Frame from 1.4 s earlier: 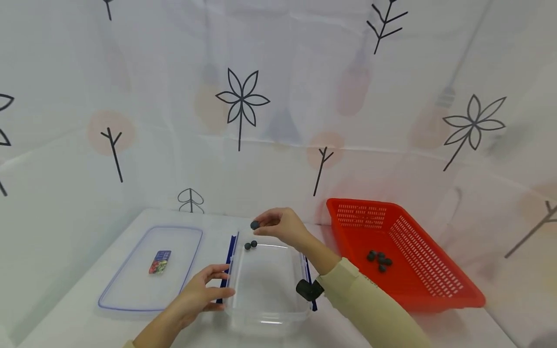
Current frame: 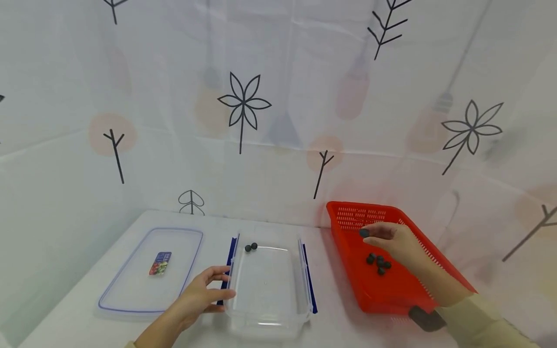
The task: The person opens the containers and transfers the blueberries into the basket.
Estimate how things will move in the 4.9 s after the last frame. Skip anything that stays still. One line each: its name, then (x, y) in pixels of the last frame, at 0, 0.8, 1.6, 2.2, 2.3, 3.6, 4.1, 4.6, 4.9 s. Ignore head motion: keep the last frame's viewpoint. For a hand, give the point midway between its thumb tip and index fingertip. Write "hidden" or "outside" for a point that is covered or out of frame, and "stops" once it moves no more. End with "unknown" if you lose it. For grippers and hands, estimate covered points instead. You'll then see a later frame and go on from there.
dark blueberry: (364, 233) (381, 234) (382, 249) (369, 284) hidden hidden hidden hidden hidden
right hand: (372, 236) (389, 239) (395, 253) (384, 234) (378, 231) (320, 232) (296, 233) (276, 231) (267, 231)

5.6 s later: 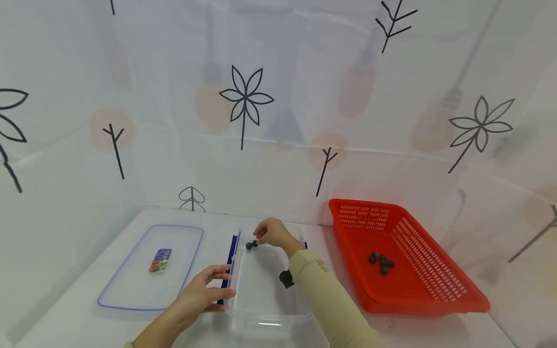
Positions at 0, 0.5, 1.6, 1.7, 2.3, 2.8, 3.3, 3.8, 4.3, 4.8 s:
dark blueberry: (255, 244) (253, 245) (248, 233) (252, 230) (305, 219) (361, 222) (387, 234) hidden hidden hidden
right hand: (263, 240) (265, 248) (257, 236) (260, 233) (313, 222) (370, 224) (398, 240) (399, 251) (364, 226) (320, 221)

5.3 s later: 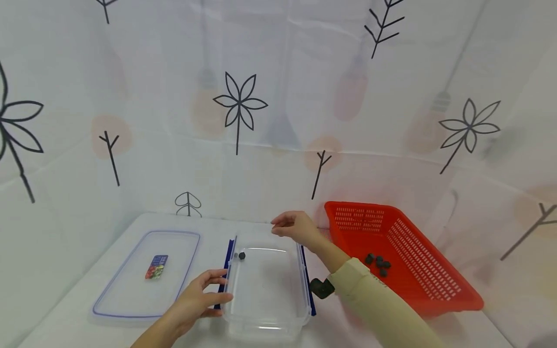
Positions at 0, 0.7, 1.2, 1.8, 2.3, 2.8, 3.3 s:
dark blueberry: (242, 255) (242, 255) (242, 255) (237, 263) (242, 240) (286, 215) (348, 214)
right hand: (279, 228) (252, 237) (252, 253) (248, 266) (251, 243) (296, 218) (356, 217)

